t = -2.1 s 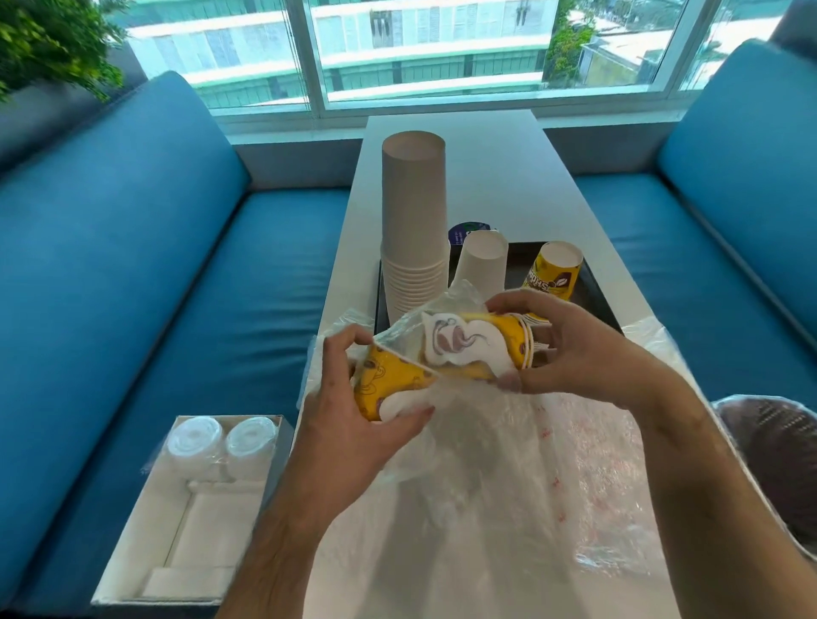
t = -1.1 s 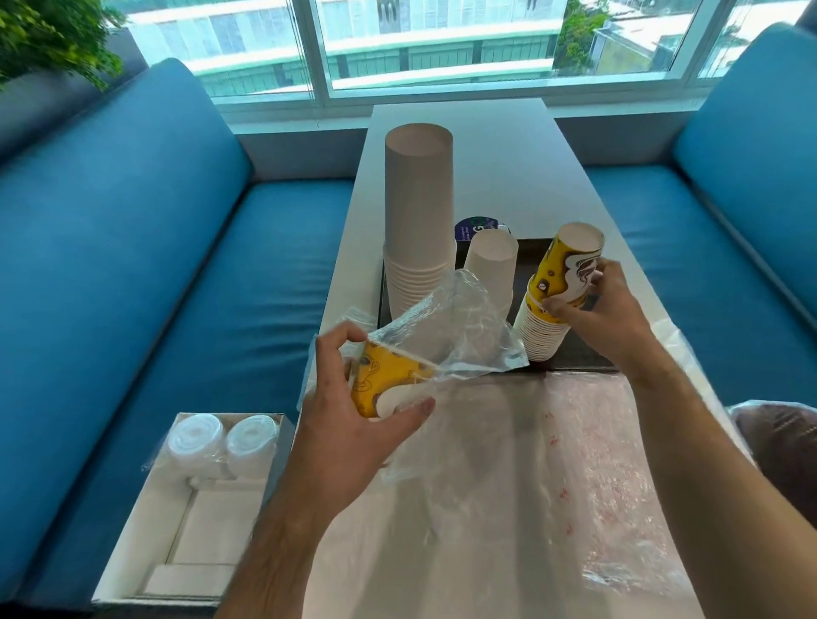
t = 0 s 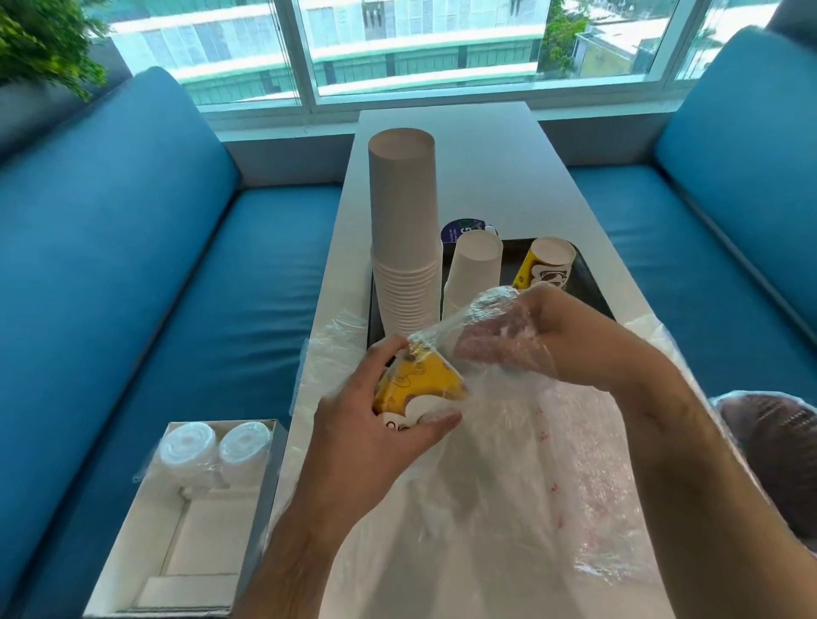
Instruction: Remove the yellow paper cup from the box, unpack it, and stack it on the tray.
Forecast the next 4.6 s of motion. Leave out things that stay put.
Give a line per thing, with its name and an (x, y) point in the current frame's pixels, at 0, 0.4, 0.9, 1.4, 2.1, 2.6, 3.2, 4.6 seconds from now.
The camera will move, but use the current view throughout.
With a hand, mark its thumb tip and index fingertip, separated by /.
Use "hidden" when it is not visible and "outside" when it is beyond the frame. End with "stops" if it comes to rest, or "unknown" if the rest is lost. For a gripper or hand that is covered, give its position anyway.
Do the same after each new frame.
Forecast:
yellow printed paper cup: (416, 387) (411, 386) (446, 355) (520, 336) (562, 230) (545, 271) stops
clear plastic cup sleeve: (466, 346) (438, 359) (424, 363) (424, 359) (426, 361) (429, 362) (388, 312) (406, 356)
left hand: (468, 419)/(419, 332) (437, 429)/(394, 348) (412, 411)/(383, 362) (395, 398)/(372, 358) (396, 403)/(376, 361) (391, 402)/(368, 361) (377, 362)/(354, 347) (330, 401)/(316, 344)
right hand: (466, 346)/(451, 347) (442, 356)/(435, 359) (472, 370)/(460, 349) (504, 386)/(494, 317) (514, 249)/(579, 223) (503, 286)/(563, 266) (527, 292)/(548, 283) (493, 351)/(485, 308)

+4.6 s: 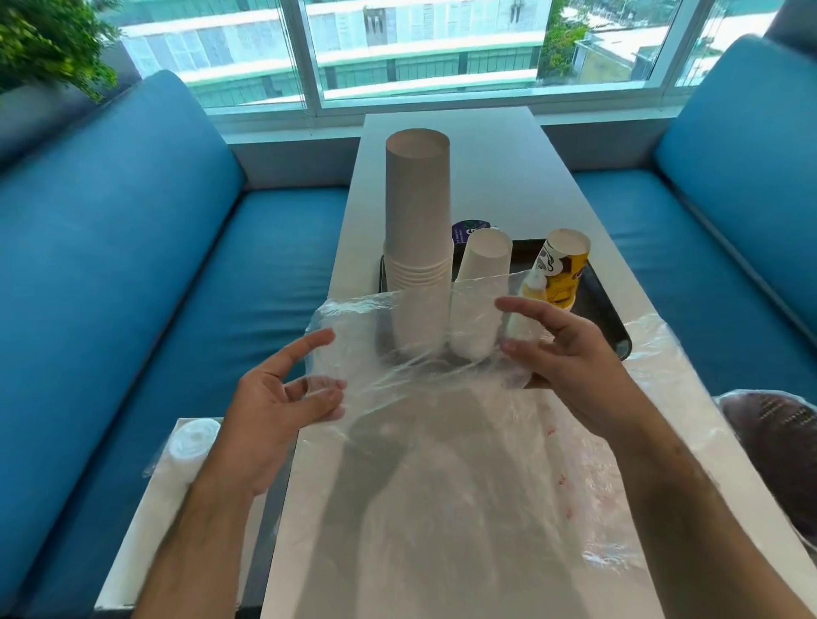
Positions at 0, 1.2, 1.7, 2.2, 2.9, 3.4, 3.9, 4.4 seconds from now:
clear plastic cup sleeve: (421, 347) (404, 367) (396, 365) (407, 381) (409, 367) (576, 403) (626, 456) (632, 460)
left hand: (348, 389)/(334, 335) (339, 424)/(330, 315) (312, 442)/(313, 310) (336, 432)/(340, 317) (372, 398)/(403, 296) (530, 385)/(538, 347) (570, 411)/(579, 369) (554, 396)/(569, 367)
right hand: (505, 343)/(497, 302) (501, 399)/(478, 327) (517, 400)/(492, 302) (511, 383)/(491, 290) (461, 394)/(449, 392) (608, 405)/(604, 409) (626, 447)/(637, 398) (587, 484)/(585, 439)

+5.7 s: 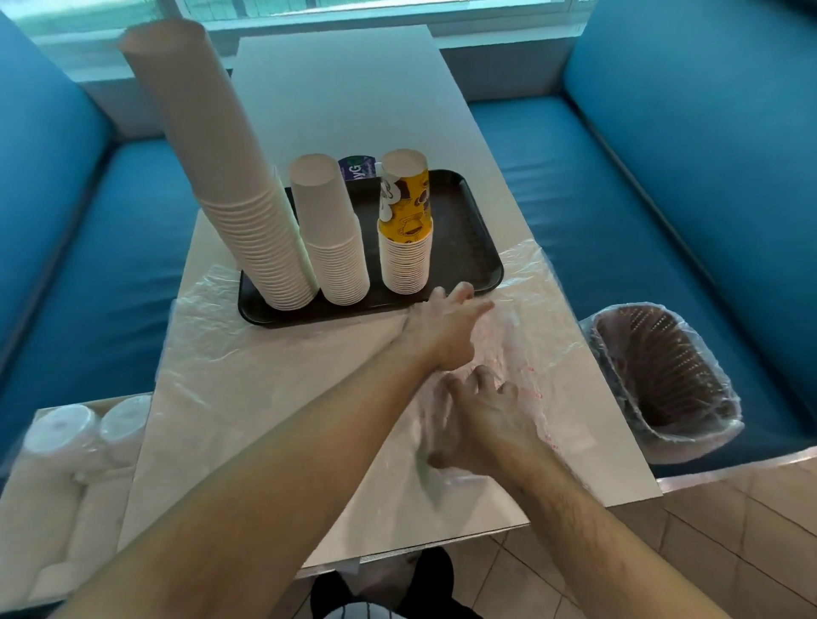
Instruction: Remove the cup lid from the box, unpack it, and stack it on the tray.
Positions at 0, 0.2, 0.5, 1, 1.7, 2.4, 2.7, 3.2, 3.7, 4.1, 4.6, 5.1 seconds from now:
clear plastic cup sleeve: (485, 389) (478, 406) stops
stack of white cup lids: (61, 433) (61, 433) (61, 433) (61, 433) (54, 432) (2, 429) outside (39, 399) (281, 337) (388, 294) (347, 306) (325, 305)
clear plastic lid wrapper: (54, 447) (54, 447) (54, 447) (54, 447) (51, 442) outside outside (17, 378) (270, 321) (370, 293) (346, 309) (330, 300)
left hand: (461, 342)/(495, 297) (411, 345)/(424, 305) (234, 393)/(241, 370) (27, 461)/(27, 465) (63, 433)/(76, 450) outside/(3, 440) outside (19, 437)/(15, 378) (204, 339)/(234, 349) (400, 353)/(396, 372) (348, 295)/(327, 274) (321, 285)/(305, 269)
right hand: (426, 459)/(448, 379) (411, 411)/(429, 350) (275, 395)/(264, 375) (39, 483)/(53, 474) (70, 485)/(91, 493) (70, 484)/(96, 491) outside/(30, 427) outside/(105, 353) (274, 353)/(303, 292) (387, 305)/(389, 274) (385, 325)/(392, 343) (390, 351)/(406, 363)

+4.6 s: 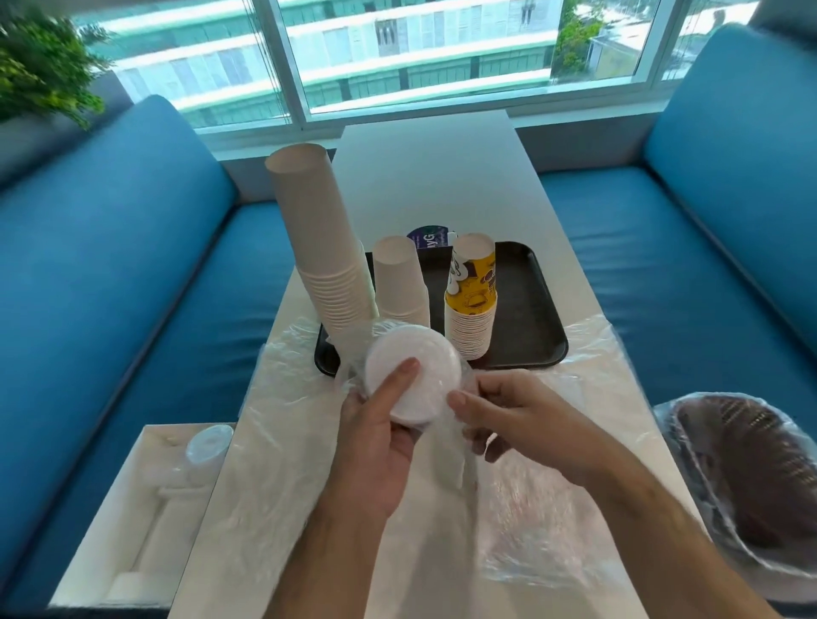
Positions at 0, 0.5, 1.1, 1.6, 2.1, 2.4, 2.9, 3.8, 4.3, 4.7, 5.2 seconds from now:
stack of white cup lids: (412, 374) (393, 371) (387, 377) (383, 378) (365, 386) (364, 387) (370, 390) (390, 391) (389, 390) (402, 397) (409, 394)
clear plastic lid wrapper: (411, 378) (398, 368) (405, 384) (394, 374) (389, 377) (397, 384) (397, 394) (403, 403) (430, 419) (426, 421) (426, 429)
left hand: (415, 366)/(398, 342) (392, 356)/(379, 336) (387, 369)/(378, 343) (387, 369)/(373, 347) (374, 400)/(361, 345) (374, 398)/(361, 346) (377, 398)/(363, 348) (401, 383)/(364, 356) (400, 388)/(367, 349) (446, 405)/(380, 364) (454, 410)/(423, 345)
right hand: (446, 398)/(450, 414) (448, 425)/(463, 436) (465, 429)/(487, 461) (423, 412)/(417, 374) (420, 400)/(428, 433) (422, 436)/(423, 392) (419, 425)/(414, 437) (418, 427)/(421, 457) (443, 455)/(444, 478) (435, 409)/(421, 353) (443, 395)/(432, 352)

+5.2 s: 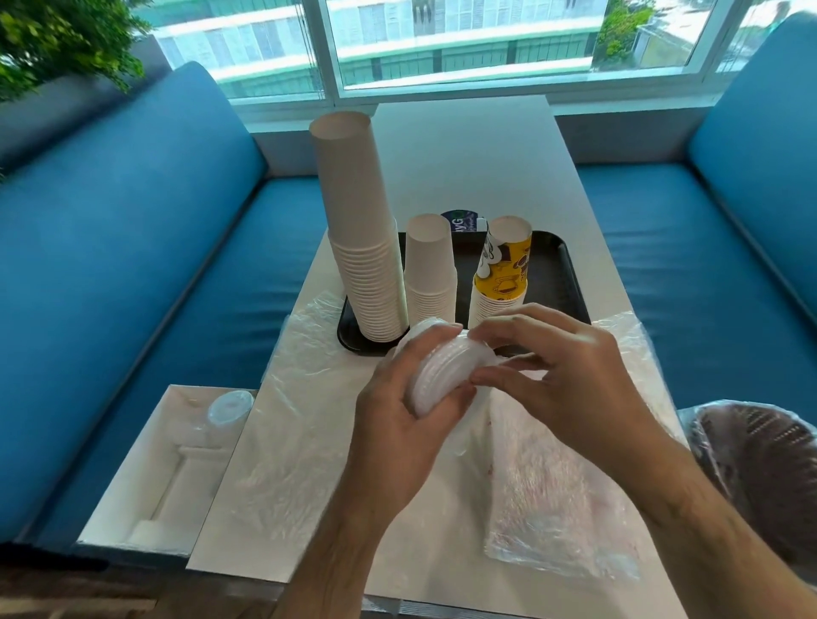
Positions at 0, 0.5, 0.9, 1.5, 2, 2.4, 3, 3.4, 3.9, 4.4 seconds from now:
yellow printed paper cup: (504, 258) (504, 258) (504, 258) (504, 258) (492, 223) (461, 211) stops
stack of yellow paper cups: (493, 306) (493, 306) (493, 306) (493, 306) (481, 279) (466, 271) stops
stack of white cup lids: (440, 369) (440, 370) (444, 359) (443, 354) (432, 360) (424, 360) (431, 358) (436, 366) (440, 367) (432, 361)
clear plastic lid wrapper: (457, 403) (458, 410) (459, 403) (459, 400) (448, 404) (440, 405) (449, 399) (454, 408) (456, 410) (450, 402)
white plastic cup lid: hidden (509, 253) (569, 261) (544, 298) (529, 288) stops
left hand: (487, 387)/(460, 320) (485, 377)/(454, 316) (468, 356)/(442, 308) (466, 353)/(441, 305) (454, 362)/(431, 311) (446, 354)/(423, 309) (466, 354)/(439, 314) (471, 366)/(439, 322) (477, 377)/(441, 320) (471, 373)/(431, 309)
right hand: (474, 373)/(466, 330) (513, 326)/(526, 300) (586, 280)/(604, 270) (553, 318)/(556, 303) (471, 294)/(495, 258) (470, 283)/(491, 247) (454, 351)/(446, 324) (451, 362)/(446, 328) (459, 356)/(464, 333) (484, 318)/(474, 299)

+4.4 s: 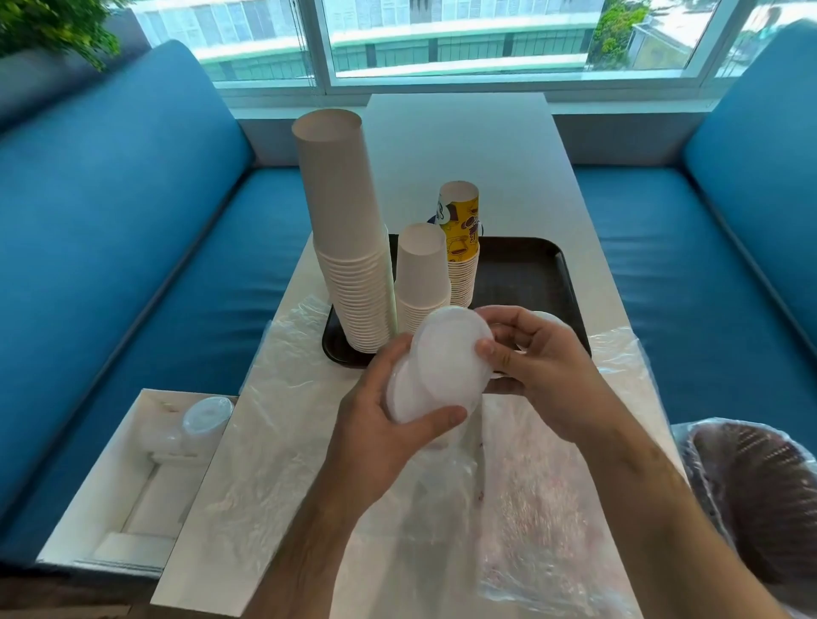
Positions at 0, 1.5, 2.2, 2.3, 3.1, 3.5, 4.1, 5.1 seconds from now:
stack of white cup lids: (424, 393) (415, 391) (417, 400) (421, 400) (443, 406) (445, 411) (422, 411) (411, 405)
clear plastic lid wrapper: (443, 440) (430, 446) (432, 457) (436, 458) (463, 462) (462, 467) (443, 466) (427, 462)
white plastic cup lid: (452, 354) (524, 339) (523, 341) (522, 340) hidden hidden hidden (518, 351)
white plastic cup lid: hidden hidden hidden hidden hidden hidden (471, 349) (521, 336)
left hand: (467, 409)/(424, 334) (435, 381)/(410, 336) (440, 391)/(417, 347) (444, 393)/(417, 347) (478, 407)/(451, 350) (478, 411)/(452, 360) (460, 418)/(427, 352) (437, 395)/(415, 351)
right hand: (481, 344)/(471, 320) (524, 344)/(532, 324) (543, 347)/(542, 332) (544, 346)/(541, 331) (458, 388)/(452, 352) (455, 394)/(453, 353) (496, 351)/(507, 327) (523, 336)/(519, 308)

